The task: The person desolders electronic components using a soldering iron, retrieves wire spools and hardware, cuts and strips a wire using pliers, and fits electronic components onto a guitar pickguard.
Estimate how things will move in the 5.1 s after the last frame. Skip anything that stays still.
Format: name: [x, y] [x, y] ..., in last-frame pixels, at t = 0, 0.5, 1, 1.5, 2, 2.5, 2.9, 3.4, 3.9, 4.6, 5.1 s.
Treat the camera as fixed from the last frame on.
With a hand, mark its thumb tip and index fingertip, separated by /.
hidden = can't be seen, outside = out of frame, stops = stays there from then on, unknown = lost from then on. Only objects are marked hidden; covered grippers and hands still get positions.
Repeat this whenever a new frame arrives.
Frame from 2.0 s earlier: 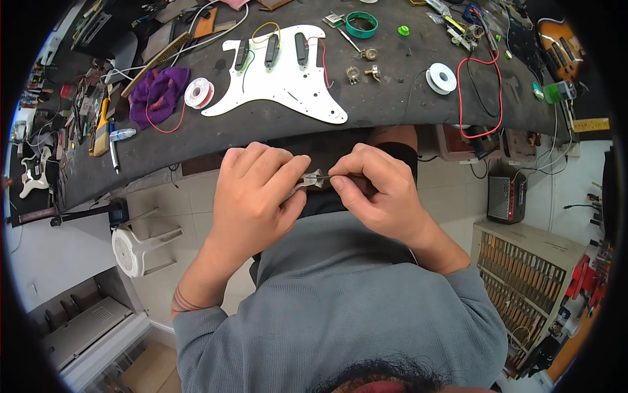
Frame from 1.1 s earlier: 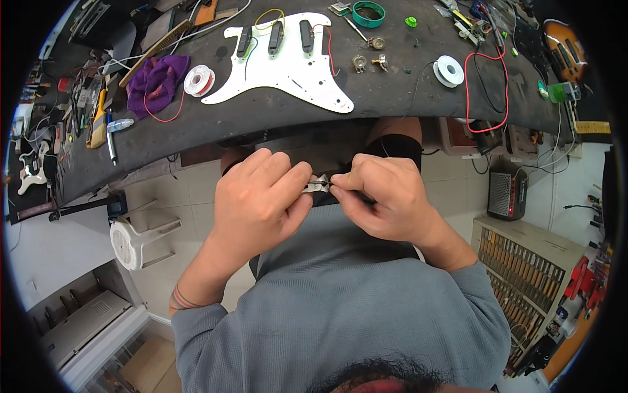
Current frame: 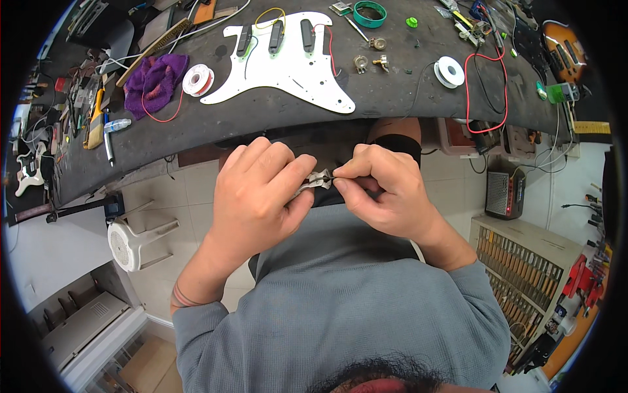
metal cutting pliers: [312, 182] [313, 182] [222, 149] [310, 180] [312, 180] [193, 135] [314, 179] [315, 179] [179, 134] [306, 175] [311, 186]
thin black wire: [333, 178] [332, 179] [351, 167] [332, 176] [331, 176] [350, 171] [335, 176] [334, 177] [354, 169] [343, 176] [346, 177]
left hand: [294, 187]/[307, 161] [298, 188]/[304, 171] [235, 158]/[231, 142] [292, 185]/[308, 155] [294, 185]/[305, 162] [208, 147]/[203, 127] [296, 183]/[314, 150] [295, 182]/[308, 157] [193, 130]/[188, 125] [331, 180]/[329, 181] [330, 184]/[324, 180]
right hand: [339, 183]/[346, 177] [338, 185]/[350, 181] [355, 173]/[370, 176] [339, 185]/[346, 179] [337, 182]/[352, 180] [354, 174]/[371, 178] [339, 183]/[350, 178] [339, 182]/[360, 183] [357, 173]/[380, 180] [354, 178]/[362, 174] [352, 177]/[366, 169]

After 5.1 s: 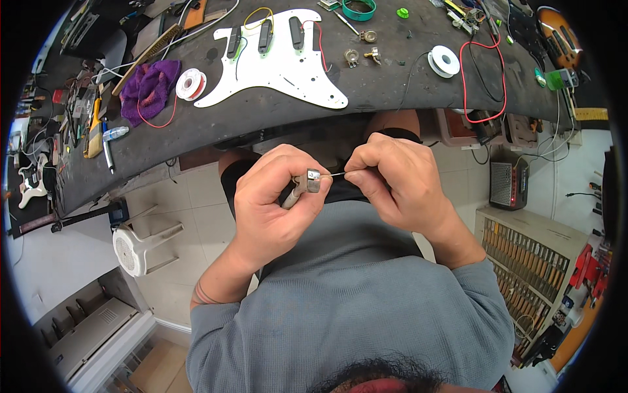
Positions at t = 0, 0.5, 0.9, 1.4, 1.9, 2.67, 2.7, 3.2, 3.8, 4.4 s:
metal cutting pliers: [304, 185] [296, 180] [294, 175] [296, 187] [296, 172] [298, 176] [299, 177] [298, 185] [302, 178] [249, 173]
left hand: [324, 181]/[318, 178] [320, 182]/[318, 154] [326, 181]/[326, 165] [323, 179]/[322, 178] [327, 178]/[329, 163] [324, 177]/[326, 158] [324, 176]/[327, 160] [319, 174]/[323, 168] [323, 171]/[324, 165] [286, 169]/[286, 163]
right hand: [346, 173]/[359, 165] [344, 170]/[360, 160] [342, 173]/[350, 162] [347, 174]/[358, 166] [344, 170]/[350, 164] [339, 168]/[352, 160] [339, 169]/[350, 160] [344, 174]/[353, 167] [337, 172]/[345, 165] [345, 169]/[357, 162]

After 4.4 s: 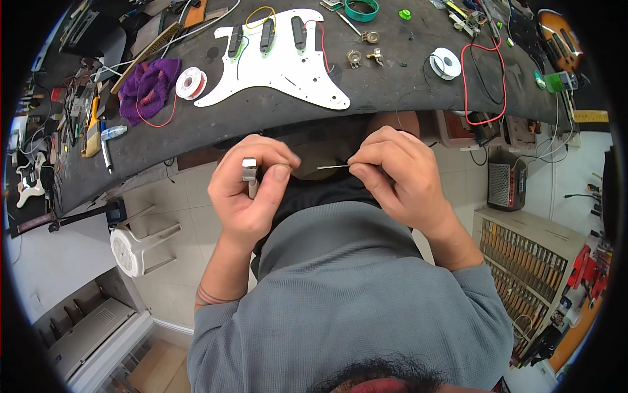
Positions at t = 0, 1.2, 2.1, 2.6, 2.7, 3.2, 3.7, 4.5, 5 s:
metal cutting pliers: [250, 174] [271, 172] [294, 190] [284, 175] [279, 171] [278, 169] [284, 179] [295, 178] [288, 171]
left hand: [288, 170]/[288, 164] [299, 172]/[300, 147] [318, 172]/[319, 171] [326, 183]/[308, 127] [322, 179]/[311, 136] [311, 167]/[312, 162] [314, 172]/[317, 163] [324, 167]/[322, 163] [322, 172]/[322, 138]
right hand: [347, 170]/[359, 164] [347, 169]/[357, 163] [339, 173]/[353, 169] [344, 163]/[352, 157] [343, 162]/[350, 155] [344, 164]/[350, 157] [342, 164]/[355, 157] [338, 166]/[351, 157] [341, 161]/[352, 151]

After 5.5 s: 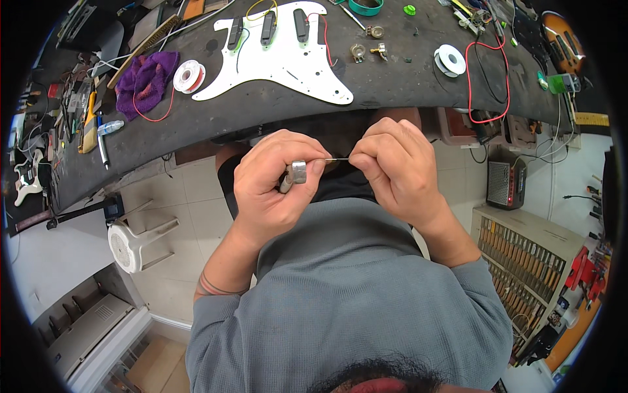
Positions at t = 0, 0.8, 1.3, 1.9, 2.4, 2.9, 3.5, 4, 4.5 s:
metal cutting pliers: [294, 175] [224, 155] [175, 115] [153, 66] stops
thin black wire: [343, 158] [354, 145] [392, 109] hidden hidden hidden [435, 59] [448, 96] [448, 96]
left hand: [319, 159]/[318, 156] [255, 145]/[260, 143] [177, 112]/[180, 104] [193, 75]/[184, 61] [245, 173]/[263, 173] [321, 223]/[341, 223] [303, 226]/[346, 223] [256, 185]/[265, 175] [194, 132]/[195, 123]
right hand: [345, 158]/[358, 150] [357, 150]/[369, 141] [405, 107]/[400, 102] [469, 36]/[464, 18] [451, 31]/[448, 17] [440, 54]/[439, 39] [438, 69]/[439, 59] [482, 46]/[487, 35] [480, 49]/[482, 36]

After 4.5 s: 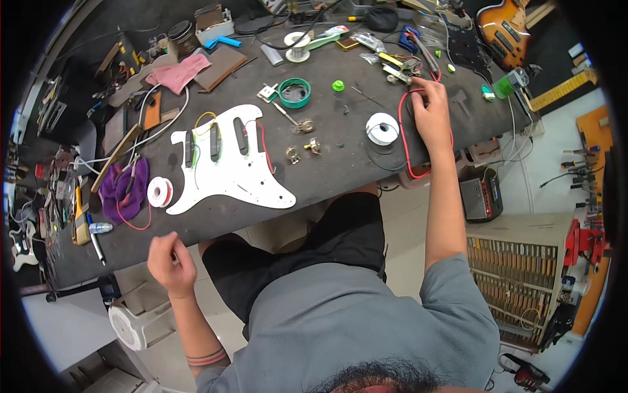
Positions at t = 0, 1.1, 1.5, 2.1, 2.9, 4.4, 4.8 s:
pickup selector switch: [267, 93] [218, 183] [231, 230] [249, 248] [224, 227] [230, 192] [236, 194]
left hand: [174, 239]/[172, 233] [196, 216]/[171, 203] [249, 234]/[219, 213] [261, 250]/[239, 229] [237, 235]/[217, 215] [235, 198]/[223, 178] [228, 196]/[227, 180]
right hand: [414, 94]/[414, 80] [229, 180]/[214, 158] [245, 235]/[238, 220] [266, 255]/[257, 244] [295, 213]/[290, 205] [275, 221]/[283, 200] [274, 220]/[283, 198]

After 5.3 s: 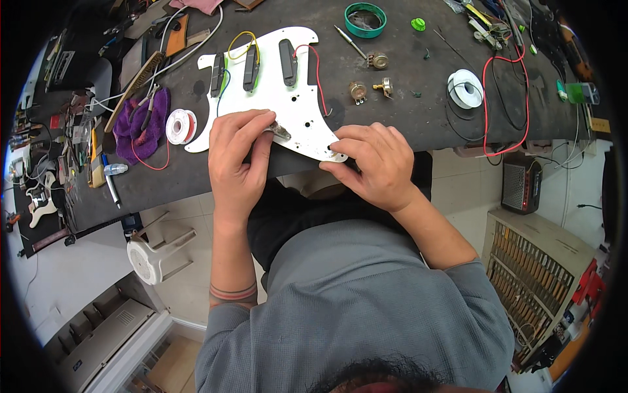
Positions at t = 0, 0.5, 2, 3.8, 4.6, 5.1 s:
pickup selector switch: [280, 130] [285, 115] hidden hidden hidden hidden
white guitar pickguard with pickups: [269, 98] [269, 89] [226, 91] stops
left hand: [267, 132]/[271, 110] [275, 126]/[277, 100] [121, 210]/[133, 203] unknown
right hand: [325, 165]/[339, 145] [332, 154]/[340, 139] [257, 144]/[231, 148] unknown

